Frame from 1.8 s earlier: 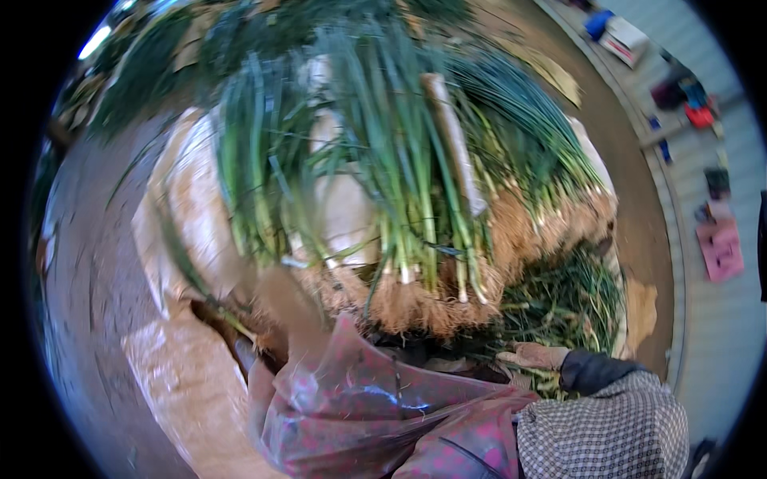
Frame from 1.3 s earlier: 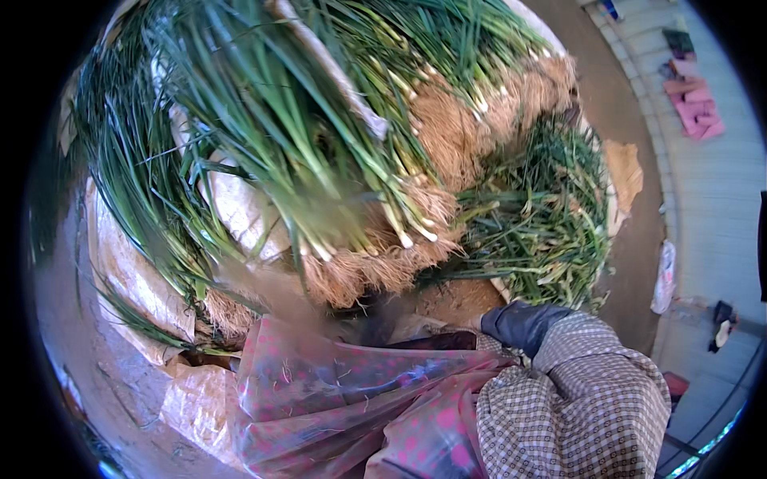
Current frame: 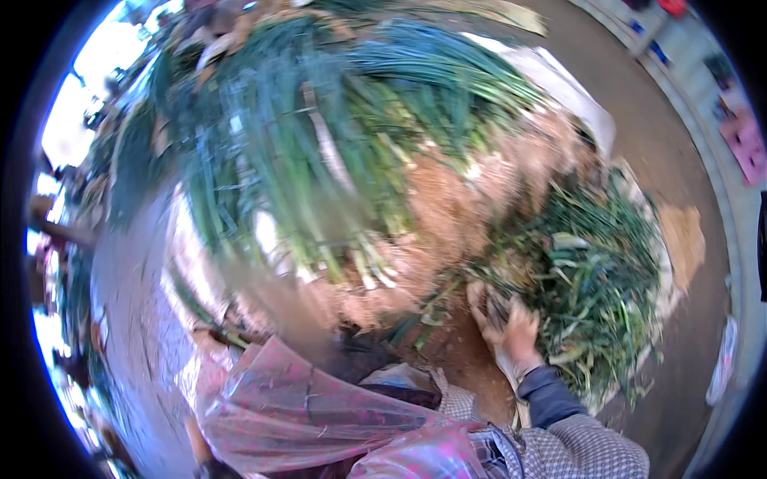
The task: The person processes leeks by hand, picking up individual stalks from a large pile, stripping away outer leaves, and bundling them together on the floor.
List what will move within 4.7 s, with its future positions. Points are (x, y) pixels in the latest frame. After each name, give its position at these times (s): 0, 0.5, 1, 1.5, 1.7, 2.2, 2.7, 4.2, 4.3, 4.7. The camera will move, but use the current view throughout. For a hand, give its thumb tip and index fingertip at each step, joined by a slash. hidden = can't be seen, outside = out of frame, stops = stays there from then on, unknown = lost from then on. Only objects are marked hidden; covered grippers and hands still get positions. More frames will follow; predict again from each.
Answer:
sack heaped with leek leaf scraps: (581, 281) (542, 281) (416, 331) stops
large bundle of leeks: (318, 198) (318, 198) (310, 203) (305, 184) (326, 161) (313, 173) (315, 183) (287, 172) stops
left hand: (212, 414)/(208, 414) (274, 282)/(267, 269) (332, 262)/(291, 256) (332, 225)/(311, 202) (367, 215)/(348, 201) (235, 279)/(226, 282) (342, 246)/(352, 258) (366, 308)/(367, 305) (363, 299)/(375, 297) (338, 297)/(349, 293)
right hand: (488, 331)/(516, 301) (473, 327)/(477, 327) (435, 242)/(442, 230) (344, 237)/(354, 225) (391, 198)/(396, 190) (364, 192)/(368, 150) (344, 259)/(360, 246) (342, 282)/(328, 276) (349, 293)/(342, 290) (537, 240)/(549, 247)

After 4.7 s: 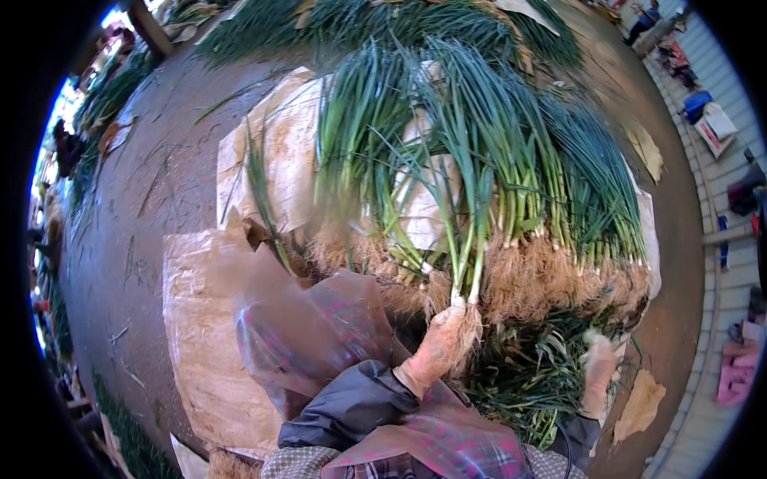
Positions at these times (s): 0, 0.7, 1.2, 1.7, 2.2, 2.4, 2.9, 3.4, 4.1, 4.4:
small bunch of leeks: (465, 245) (448, 253) (470, 262) (427, 253) (462, 299) (455, 294) (416, 259) (406, 249) (412, 252) (402, 251)
left hand: (464, 304)/(477, 307) (444, 312)/(454, 319) (463, 326)/(469, 335) (430, 303)/(447, 305) (471, 382)/(483, 383) (465, 394)/(475, 395) (450, 336)/(449, 344) (443, 330)/(437, 321) (438, 307)/(449, 317) (438, 311)/(448, 320)
right hand: (589, 347)/(590, 355) (450, 294)/(453, 294) (470, 286)/(473, 275) (515, 342)/(504, 342) (472, 229)/(443, 234) (463, 105)/(447, 106) (438, 314)/(426, 322) (463, 318)/(467, 316) (448, 327)/(448, 318) (501, 335)/(517, 329)

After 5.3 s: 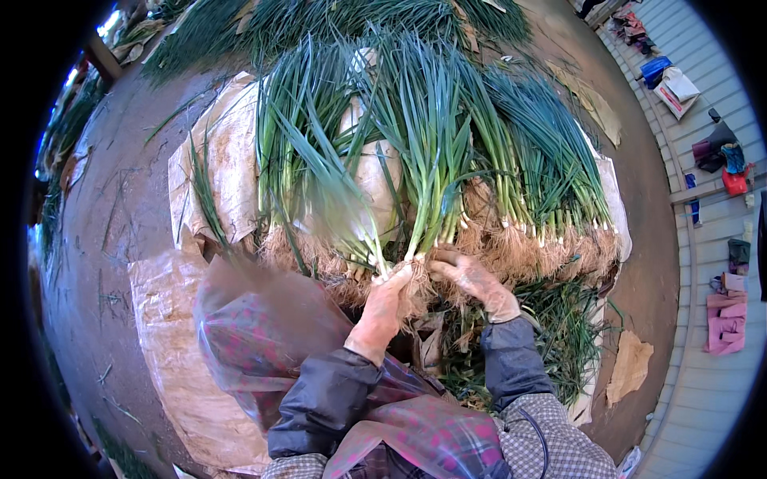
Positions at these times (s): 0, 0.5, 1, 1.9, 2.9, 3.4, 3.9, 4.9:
small bunch of leeks: (366, 228) (387, 257) (384, 251) (375, 249) (370, 248) (372, 249) (370, 255) (380, 257)
left hand: (411, 268)/(421, 263) (418, 334)/(428, 321) (406, 314)/(414, 302) (394, 304)/(406, 304) (391, 302)/(390, 285) (389, 299)/(402, 289) (391, 304)/(407, 303) (384, 302)/(395, 310)
right hand: (432, 267)/(436, 263) (457, 285)/(436, 287) (457, 280)/(442, 279) (424, 260)/(417, 261) (397, 295)/(392, 284) (567, 343)/(572, 340) (398, 305)/(404, 304) (466, 359)/(467, 353)

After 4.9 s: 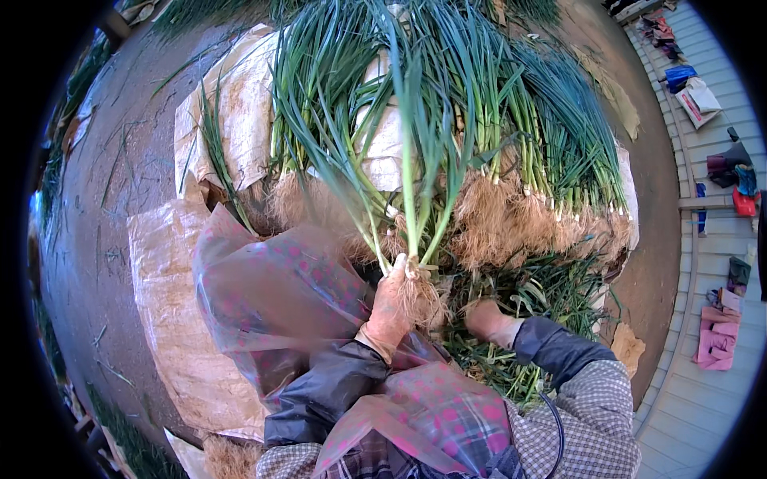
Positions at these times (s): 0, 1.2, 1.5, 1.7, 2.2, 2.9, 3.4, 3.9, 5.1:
small bunch of leeks: (398, 210) (396, 209) (393, 205) (396, 205) (394, 212) (400, 211) (395, 215) (391, 217) (374, 220)
left hand: (398, 258)/(410, 267) (421, 269)/(427, 260) (416, 266)/(425, 261) (410, 266)/(420, 258) (424, 276)/(424, 262) (436, 286)/(442, 279) (421, 274)/(434, 276) (430, 282)/(440, 282) (424, 269)/(434, 262)
right hand: (472, 327)/(474, 320) (417, 263)/(435, 260) (443, 229)/(437, 235) (456, 216)/(449, 222) (431, 266)/(432, 223) (433, 264)/(429, 271) (437, 280)/(438, 287) (435, 280)/(443, 284) (457, 258)/(454, 270)

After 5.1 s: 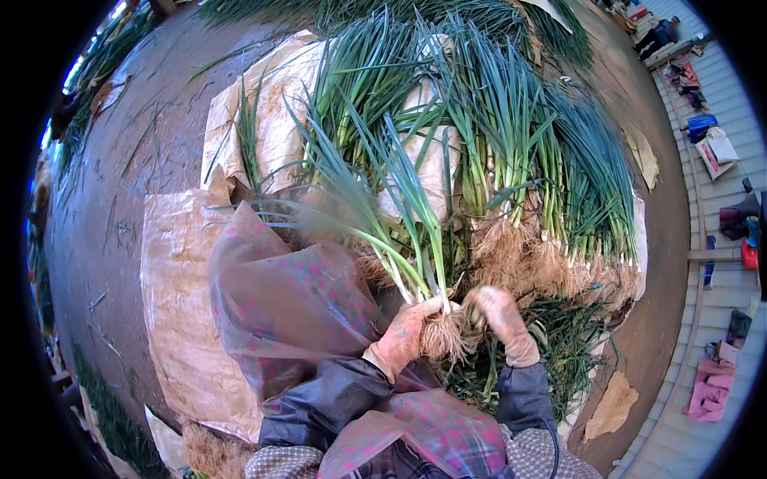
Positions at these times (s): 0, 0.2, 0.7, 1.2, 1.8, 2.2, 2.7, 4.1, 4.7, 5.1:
small bunch of leeks: (398, 245) (402, 246) (394, 250) (376, 253) (390, 252) (381, 243) (396, 243) (422, 242) (419, 249) (403, 253)
left hand: (440, 299)/(450, 294) (442, 301)/(448, 298) (430, 299)/(438, 295) (422, 306)/(422, 297) (429, 310)/(435, 300) (424, 311)/(432, 311) (437, 317)/(447, 303) (450, 309)/(453, 295) (454, 325)/(457, 314) (435, 337)/(435, 322)
right hand: (472, 293)/(468, 304) (451, 250)/(452, 248) (484, 292)/(471, 288) (438, 325)/(434, 316) (489, 340)/(498, 312) (423, 315)/(422, 303) (479, 362)/(493, 353) (541, 316)/(527, 310) (466, 303)/(462, 305) (519, 322)/(543, 304)

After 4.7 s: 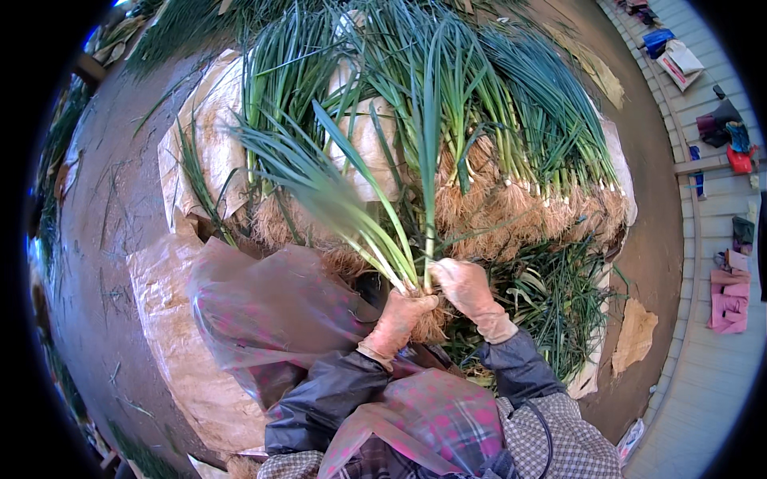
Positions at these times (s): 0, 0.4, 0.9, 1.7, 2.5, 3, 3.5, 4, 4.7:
small bunch of leeks: (378, 230) (351, 241) (356, 223) (367, 220) (362, 221) (357, 220) (350, 224) (339, 225) (353, 224)
left hand: (433, 298)/(434, 286) (405, 318)/(404, 302) (418, 289)/(417, 274) (415, 279)/(416, 272) (410, 275)/(412, 266) (413, 283)/(412, 270) (407, 274)/(406, 261) (393, 277)/(390, 269) (391, 276)/(397, 269)
right hand: (440, 272)/(437, 275) (506, 277)/(527, 253) (513, 392)/(522, 385) (425, 302)/(425, 296) (469, 321)/(484, 324) (412, 215)/(420, 219) (528, 314)/(529, 312) (424, 280)/(418, 278) (431, 156)/(432, 170)

